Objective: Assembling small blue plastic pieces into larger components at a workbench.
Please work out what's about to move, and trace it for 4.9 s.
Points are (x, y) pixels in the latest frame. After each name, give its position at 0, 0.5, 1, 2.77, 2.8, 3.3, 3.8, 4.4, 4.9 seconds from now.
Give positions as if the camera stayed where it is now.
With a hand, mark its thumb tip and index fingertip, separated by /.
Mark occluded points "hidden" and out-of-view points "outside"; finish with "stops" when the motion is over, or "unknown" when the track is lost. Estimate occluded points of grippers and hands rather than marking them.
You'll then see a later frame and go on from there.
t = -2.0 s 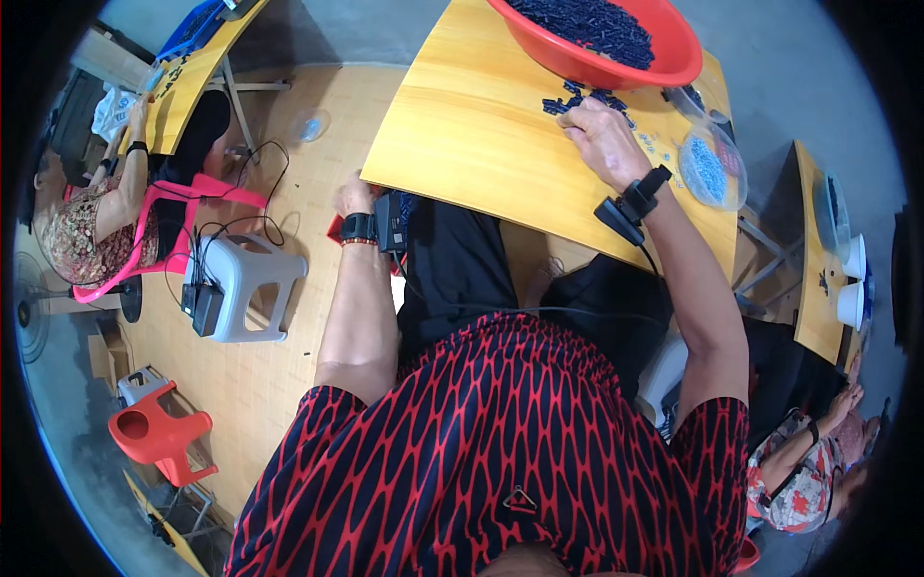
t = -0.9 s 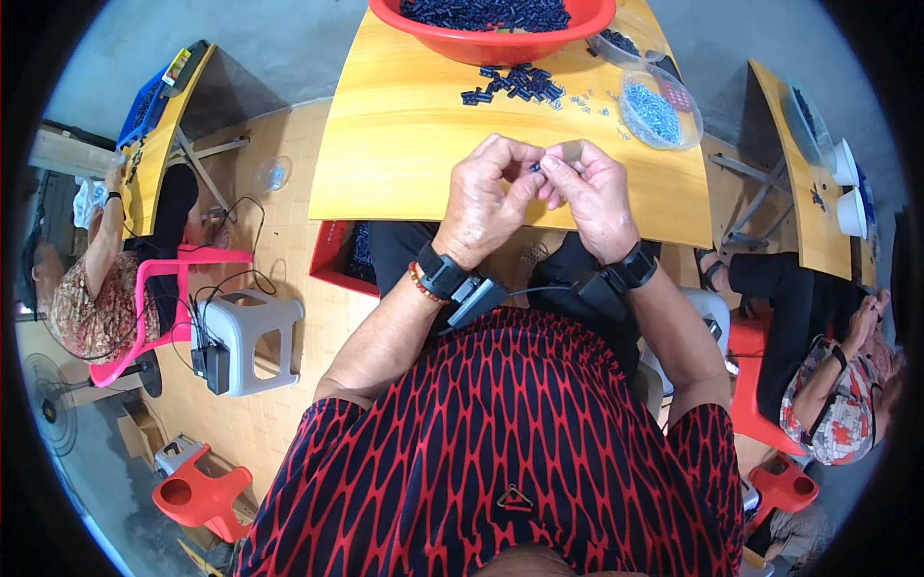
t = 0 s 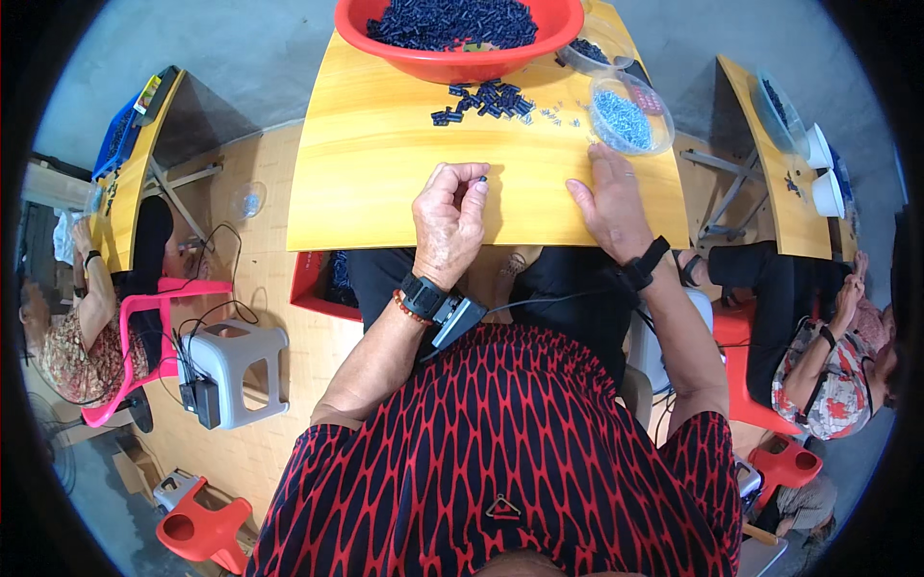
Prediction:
right hand: (577, 183)/(596, 152) (556, 177)/(570, 141) (695, 151)/(712, 142) (590, 183)/(591, 175) (578, 176)/(579, 167) (551, 155)/(557, 164) (510, 165)/(501, 156) (499, 164)/(493, 153) (501, 169)/(494, 163)

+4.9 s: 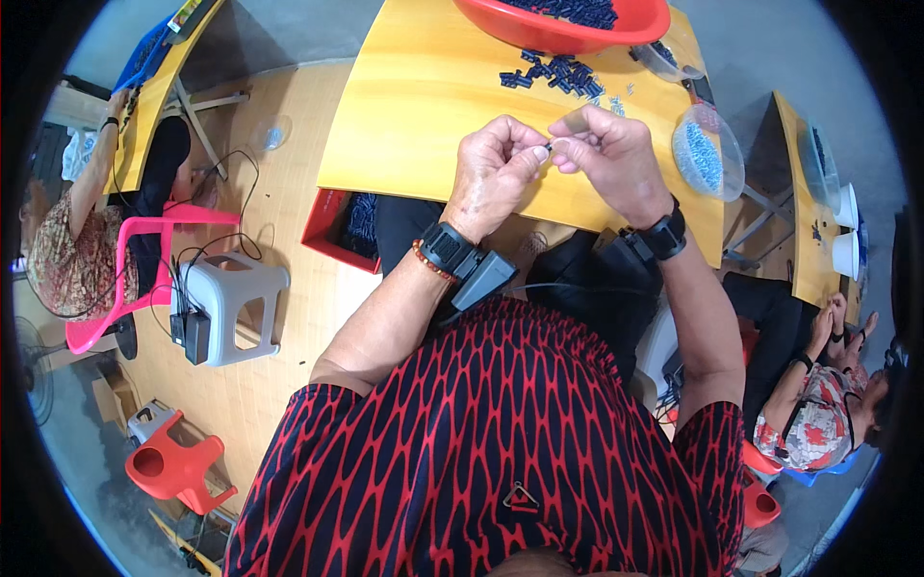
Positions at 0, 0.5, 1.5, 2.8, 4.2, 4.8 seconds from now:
dark blue plastic piece: (549, 147) (546, 148) (544, 141) (525, 125) (536, 129) (536, 132)
dark blue plastic piece: hidden hidden hidden (568, 92) (551, 121) (542, 129)
left hand: (545, 150)/(539, 149) (544, 149)/(539, 148) (543, 144)/(536, 145) (524, 126)/(527, 124) (531, 129)/(539, 129) (532, 131)/(537, 131)
right hand: (566, 145)/(559, 137) (568, 152)/(558, 138) (555, 155)/(553, 145) (578, 86)/(579, 91) (558, 127)/(554, 119) (560, 129)/(547, 120)

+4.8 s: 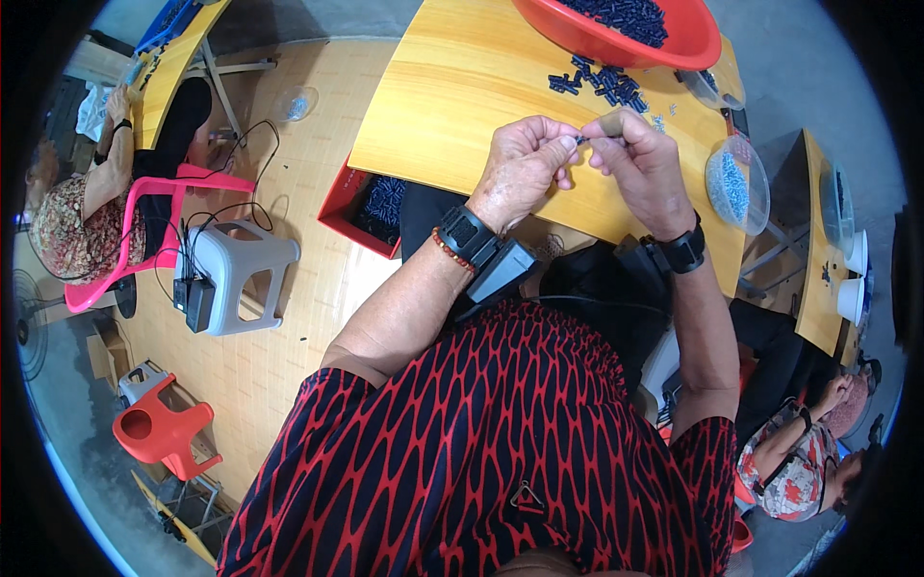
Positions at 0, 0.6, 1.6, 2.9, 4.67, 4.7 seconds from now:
dark blue plastic piece: (577, 140) (573, 139) (584, 140) (350, 79) hidden hidden
left hand: (574, 139)/(578, 139) (573, 140)/(575, 143) (581, 144)/(584, 156) (358, 83)/(351, 85) (539, 89)/(537, 78) (539, 89)/(537, 79)
right hand: (602, 141)/(591, 131) (596, 139)/(583, 131) (578, 165)/(581, 142) (667, 153)/(669, 151) (656, 155)/(658, 146) (656, 156)/(658, 146)

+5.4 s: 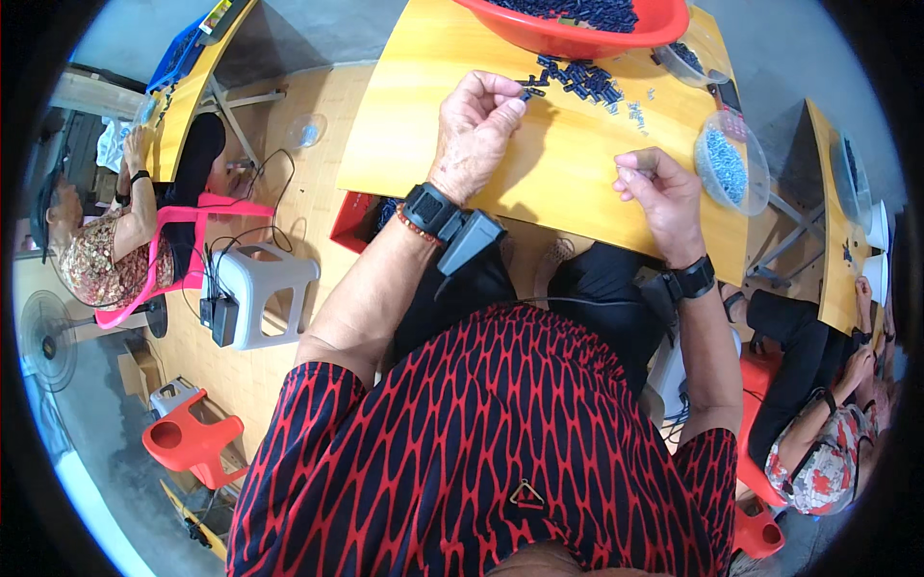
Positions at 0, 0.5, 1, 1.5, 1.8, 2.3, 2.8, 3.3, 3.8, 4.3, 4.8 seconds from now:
dark blue plastic piece: (524, 95) (571, 151) (574, 185) (569, 169) (566, 165) (527, 133) (494, 115) (500, 115) (505, 116) (549, 141) (555, 150)
dark blue plastic piece: hidden hidden hidden hidden hidden hidden hidden hidden (543, 85) (557, 135) (560, 145)
tiny pale blue insert: (618, 167) (581, 149) (581, 186) hidden hidden hidden hidden hidden hidden hidden hidden
left hand: (520, 104)/(516, 95) (563, 154)/(566, 148) (571, 184)/(570, 181) (562, 171)/(563, 167) (561, 169)/(560, 166) (527, 142)/(524, 141) (495, 121)/(495, 112) (500, 121)/(498, 112) (504, 121)/(501, 116) (542, 145)/(547, 140) (550, 153)/(553, 150)
right hand: (626, 174)/(622, 165) (590, 156)/(591, 138) (592, 188)/(592, 174) (584, 177)/(579, 167) (580, 174)/(579, 166) (554, 146)/(545, 137) (544, 91)/(546, 85) (546, 94)/(546, 89) (554, 90)/(556, 84) (570, 139)/(565, 127) (576, 148)/(565, 137)

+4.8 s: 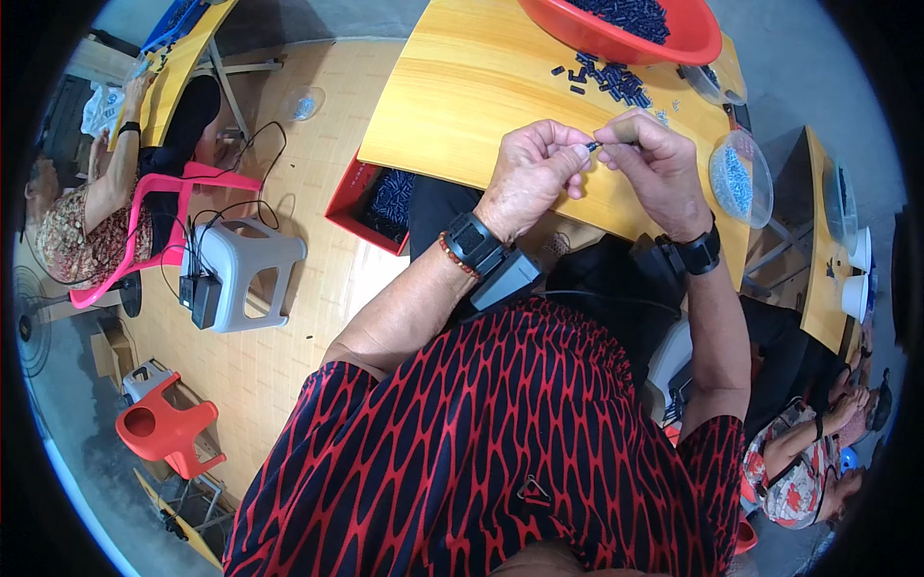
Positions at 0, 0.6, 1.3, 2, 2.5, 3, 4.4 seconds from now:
left hand: (586, 149)/(587, 147) (583, 151)/(587, 148) (587, 156)/(588, 151) (579, 145)/(589, 148) (585, 148)/(591, 152) (590, 155)/(596, 164) (591, 167)/(596, 177)
right hand: (613, 148)/(605, 136) (607, 147)/(600, 138) (610, 160)/(597, 153) (592, 168)/(596, 140) (604, 156)/(607, 136) (608, 154)/(607, 152) (587, 191)/(601, 183)

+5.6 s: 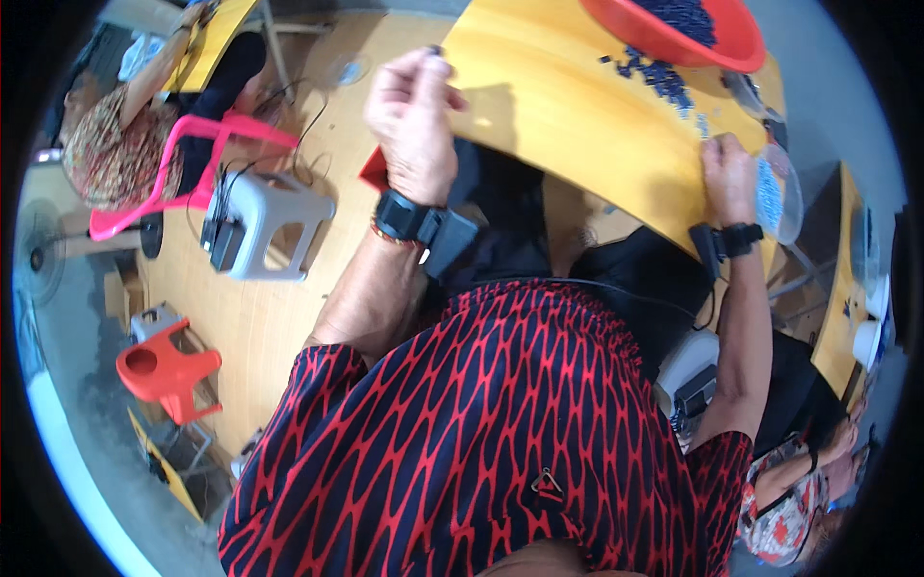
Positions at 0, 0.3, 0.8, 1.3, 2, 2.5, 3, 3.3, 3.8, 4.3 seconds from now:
dark blue plastic piece: hidden hidden hidden (599, 64) (623, 103) (621, 133) (626, 139) (631, 143) (636, 151) (629, 150)
tiny pale blue insert: hidden hidden hidden hidden hidden (660, 153) (636, 160) (651, 158) (640, 152) hidden
left hand: (438, 63)/(436, 57) (369, 120)/(367, 123) (494, 42)/(494, 33) (589, 54)/(586, 50) (620, 105)/(615, 92) (610, 126)/(613, 119) (624, 142)/(623, 133) (629, 148)/(628, 136) (630, 153)/(627, 149) (625, 153)/(621, 152)
right hand: (712, 144)/(717, 148) (691, 154)/(693, 161) (689, 178)/(686, 169) (677, 183)/(675, 176) (684, 178)/(685, 170) (667, 163)/(667, 149) (643, 166)/(644, 154) (660, 167)/(662, 154) (649, 154)/(644, 144) (644, 151)/(634, 146)

